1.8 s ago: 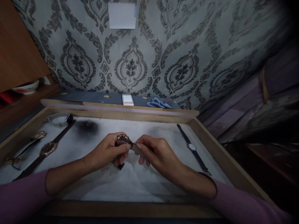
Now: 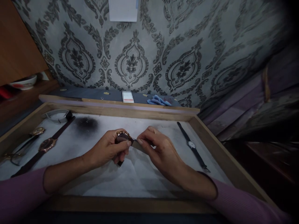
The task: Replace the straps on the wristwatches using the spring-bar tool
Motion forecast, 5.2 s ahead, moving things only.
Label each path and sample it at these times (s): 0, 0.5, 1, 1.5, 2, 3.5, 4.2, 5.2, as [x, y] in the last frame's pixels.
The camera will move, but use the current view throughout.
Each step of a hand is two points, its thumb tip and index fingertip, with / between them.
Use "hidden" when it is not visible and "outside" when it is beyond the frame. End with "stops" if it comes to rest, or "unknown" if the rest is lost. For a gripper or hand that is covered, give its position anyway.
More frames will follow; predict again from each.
right hand: [139, 139]/[139, 147] [139, 139]/[140, 148] [138, 140]/[139, 147] [138, 141]/[135, 145] [138, 140]/[136, 146] [135, 143]/[133, 150] [142, 139]/[143, 145] [138, 139]/[136, 146]

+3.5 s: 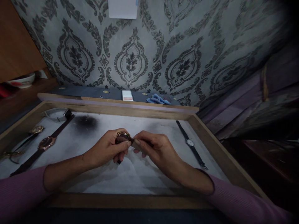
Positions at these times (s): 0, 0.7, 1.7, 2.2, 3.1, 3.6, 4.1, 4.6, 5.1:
right hand: [134, 141]/[132, 148] [141, 137]/[142, 143] [138, 137]/[136, 144] [137, 139]/[135, 147] [144, 133]/[140, 135] [142, 140]/[139, 145] [141, 142]/[139, 147] [142, 144]/[140, 150] [142, 143]/[142, 151]

